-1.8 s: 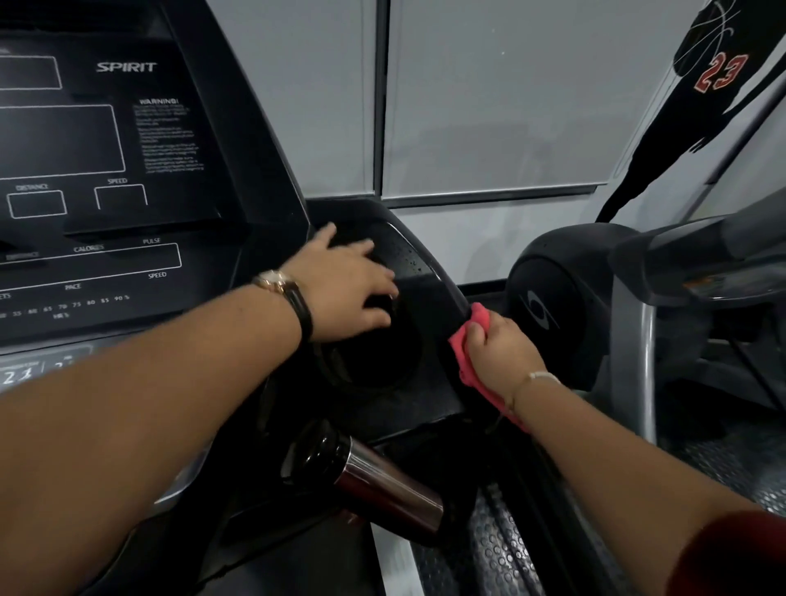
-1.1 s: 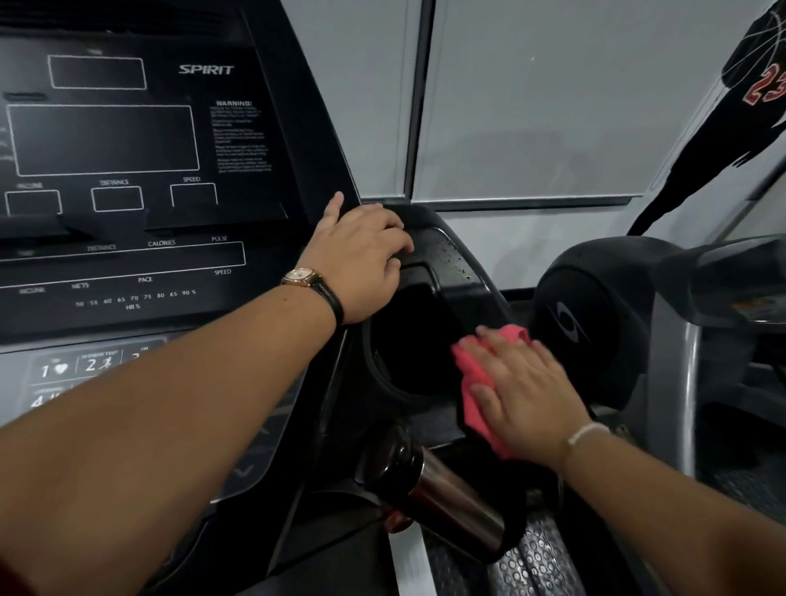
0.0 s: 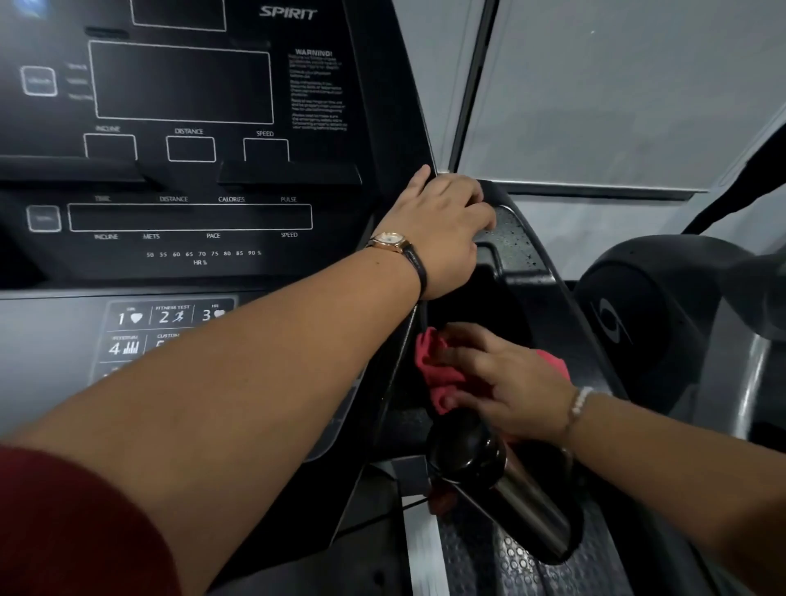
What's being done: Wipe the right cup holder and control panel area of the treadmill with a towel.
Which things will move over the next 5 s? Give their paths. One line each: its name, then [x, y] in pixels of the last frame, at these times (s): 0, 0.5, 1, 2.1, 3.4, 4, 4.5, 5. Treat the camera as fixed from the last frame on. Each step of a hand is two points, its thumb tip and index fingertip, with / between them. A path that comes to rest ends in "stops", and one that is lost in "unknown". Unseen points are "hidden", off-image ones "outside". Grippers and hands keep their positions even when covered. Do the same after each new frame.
pink towel: [445, 369] [415, 366] [410, 376] [435, 369] [430, 369] [452, 369] [490, 372] [532, 367]
left hand: [475, 232]/[498, 214] [472, 232]/[494, 216] [474, 230]/[493, 215] [471, 198]/[489, 192] [475, 217]/[489, 219] [472, 219]/[486, 222] [468, 221]/[483, 230] [466, 221]/[482, 202]
right hand: [435, 388]/[427, 348] [389, 400]/[409, 325] [380, 413]/[408, 329] [385, 385]/[405, 346] [411, 361]/[406, 349] [432, 420]/[437, 428] [467, 405]/[456, 363] [496, 362]/[489, 312]

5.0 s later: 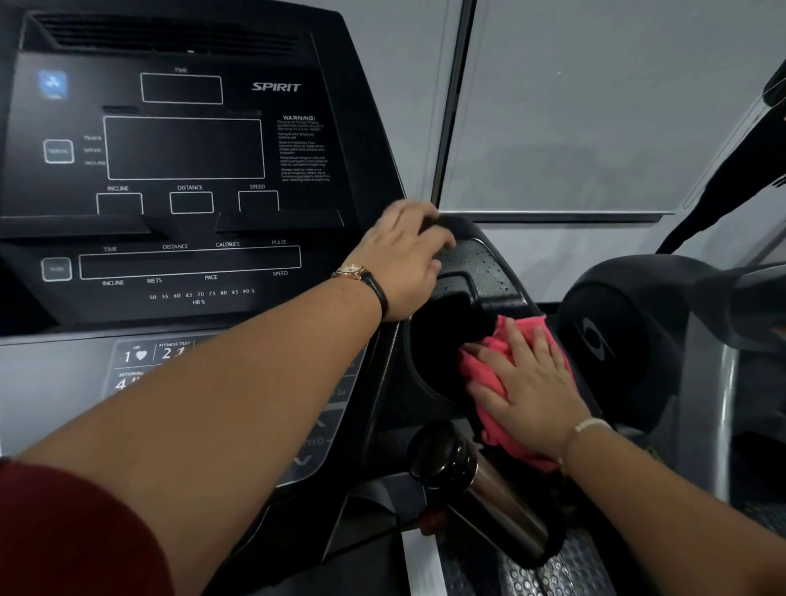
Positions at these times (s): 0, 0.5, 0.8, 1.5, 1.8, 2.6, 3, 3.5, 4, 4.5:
pink towel: [508, 383] [500, 358] [509, 343] [500, 333] [493, 302] [487, 265] [462, 252] [471, 242] [462, 242] [445, 230]
left hand: [438, 254]/[453, 237] [434, 257]/[423, 194] [432, 256]/[414, 185] [429, 249]/[404, 176] stops
right hand: [474, 381]/[467, 335] [466, 359]/[459, 323] [490, 328]/[517, 293] [481, 357]/[479, 288] [485, 299]/[504, 258] [485, 228]/[494, 232] [446, 255]/[455, 222] [460, 240]/[459, 217] [454, 227]/[444, 213] [437, 210]/[434, 195]

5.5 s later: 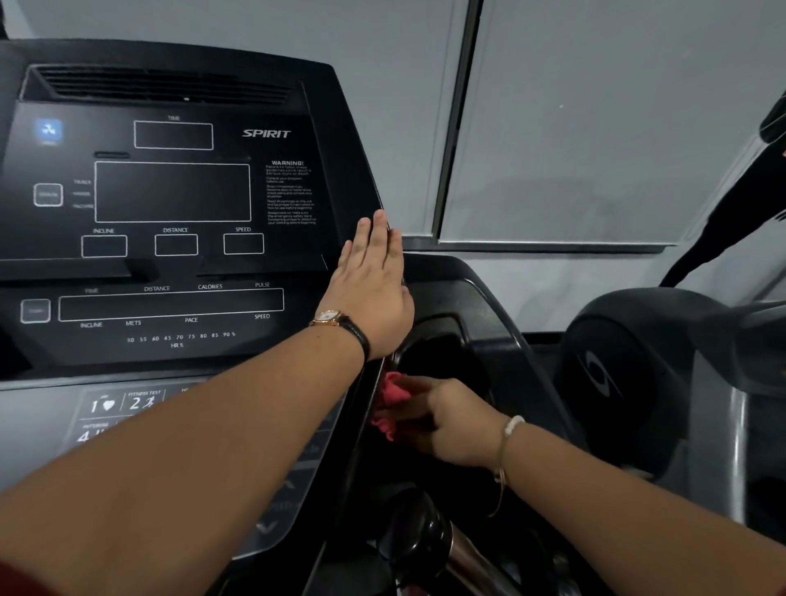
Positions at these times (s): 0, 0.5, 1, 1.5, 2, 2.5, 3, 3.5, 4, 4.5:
pink towel: [391, 403] [409, 430] [413, 391] [448, 382] [488, 372] [519, 378] [420, 373] [430, 396] [440, 418] [449, 439]
right hand: [389, 430]/[372, 409] [428, 492]/[419, 496] [422, 418]/[409, 383] [404, 401]/[401, 392] [476, 399]/[472, 374] [454, 405]/[439, 392] [426, 389]/[413, 372] [414, 382]/[415, 367] [420, 408]/[415, 380] [416, 391]/[425, 383]

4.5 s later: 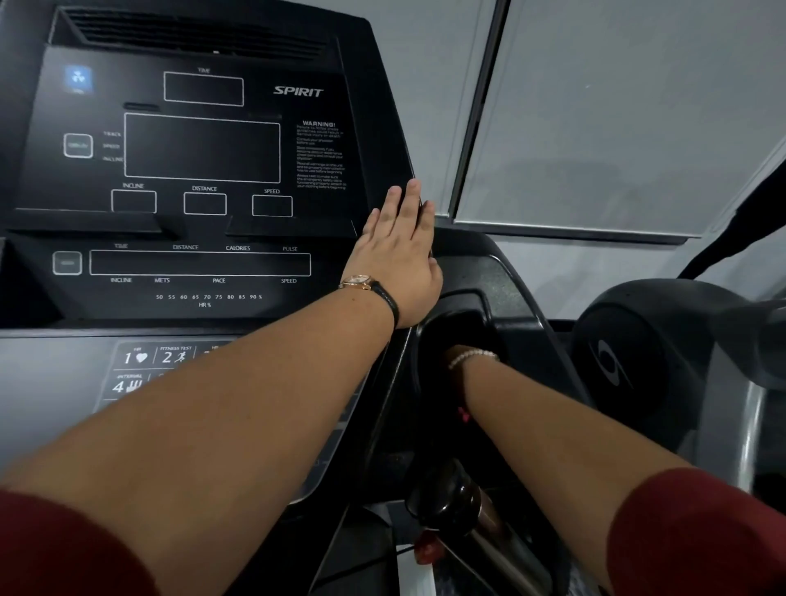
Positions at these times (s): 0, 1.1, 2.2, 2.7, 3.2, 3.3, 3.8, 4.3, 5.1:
pink towel: [464, 414] [496, 327] [461, 284] hidden hidden hidden [429, 386] [469, 390] [519, 428]
right hand: [434, 366]/[442, 359] [483, 376]/[471, 323] [452, 354]/[432, 301] [422, 355]/[423, 347] [427, 381]/[421, 365] [435, 394]/[426, 378] [406, 419]/[409, 347] [456, 395]/[457, 372] [511, 456]/[503, 413]

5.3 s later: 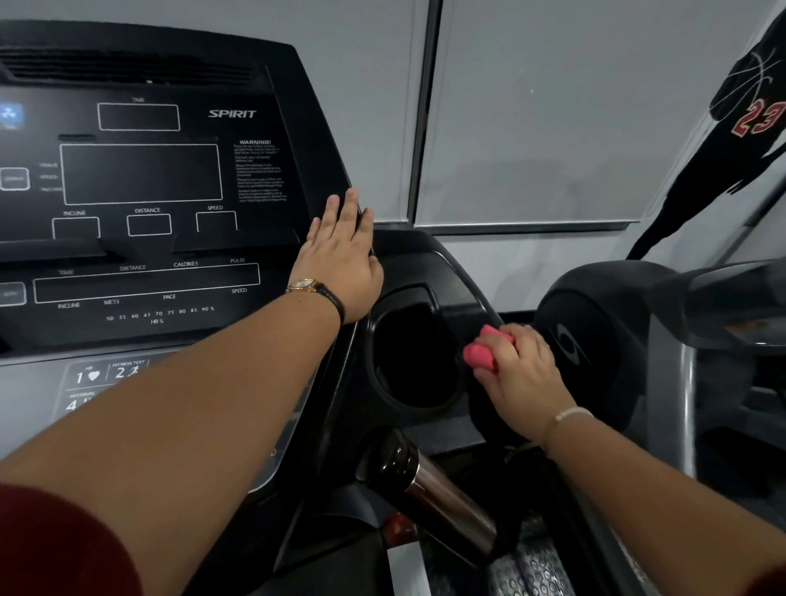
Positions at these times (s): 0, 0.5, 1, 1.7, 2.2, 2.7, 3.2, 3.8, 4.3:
pink towel: [485, 351] [476, 405] [443, 357] [362, 233] [323, 300] [353, 275] [302, 420] [334, 389] [278, 475]
left hand: [370, 250]/[365, 200] [370, 254]/[371, 204] [369, 228]/[374, 192] [276, 274]/[268, 213] [270, 275]/[263, 207] stops
right hand: [476, 371]/[483, 340] [476, 426]/[462, 398] [428, 332]/[432, 325] [340, 241]/[357, 192] [283, 326]/[296, 270] [333, 279]/[353, 229] [242, 447]/[307, 373] [315, 379]/[353, 333] [238, 509]/[248, 415]

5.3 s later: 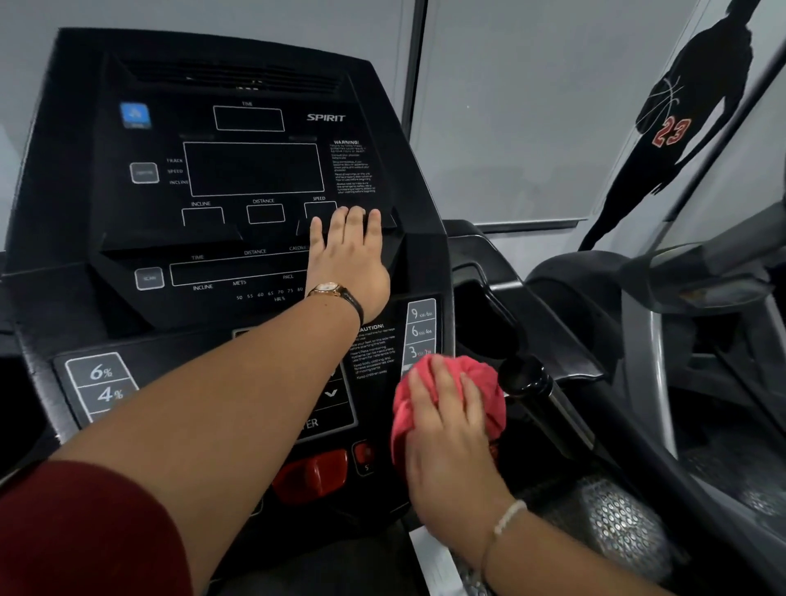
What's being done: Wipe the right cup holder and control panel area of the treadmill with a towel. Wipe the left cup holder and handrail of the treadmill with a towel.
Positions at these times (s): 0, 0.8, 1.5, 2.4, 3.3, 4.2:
pink towel: [447, 403] [451, 369] [445, 334] [11, 311] [36, 424] [37, 404]
left hand: [373, 257]/[371, 201] [369, 257]/[370, 200] [364, 263]/[375, 199] [30, 193]/[11, 208] [81, 377]/[73, 367] [84, 346]/[70, 336]
right hand: [416, 425]/[413, 357] [412, 376]/[428, 314] [446, 337]/[429, 301] [105, 298]/[23, 285] [229, 292]/[225, 296] [225, 292]/[225, 284]

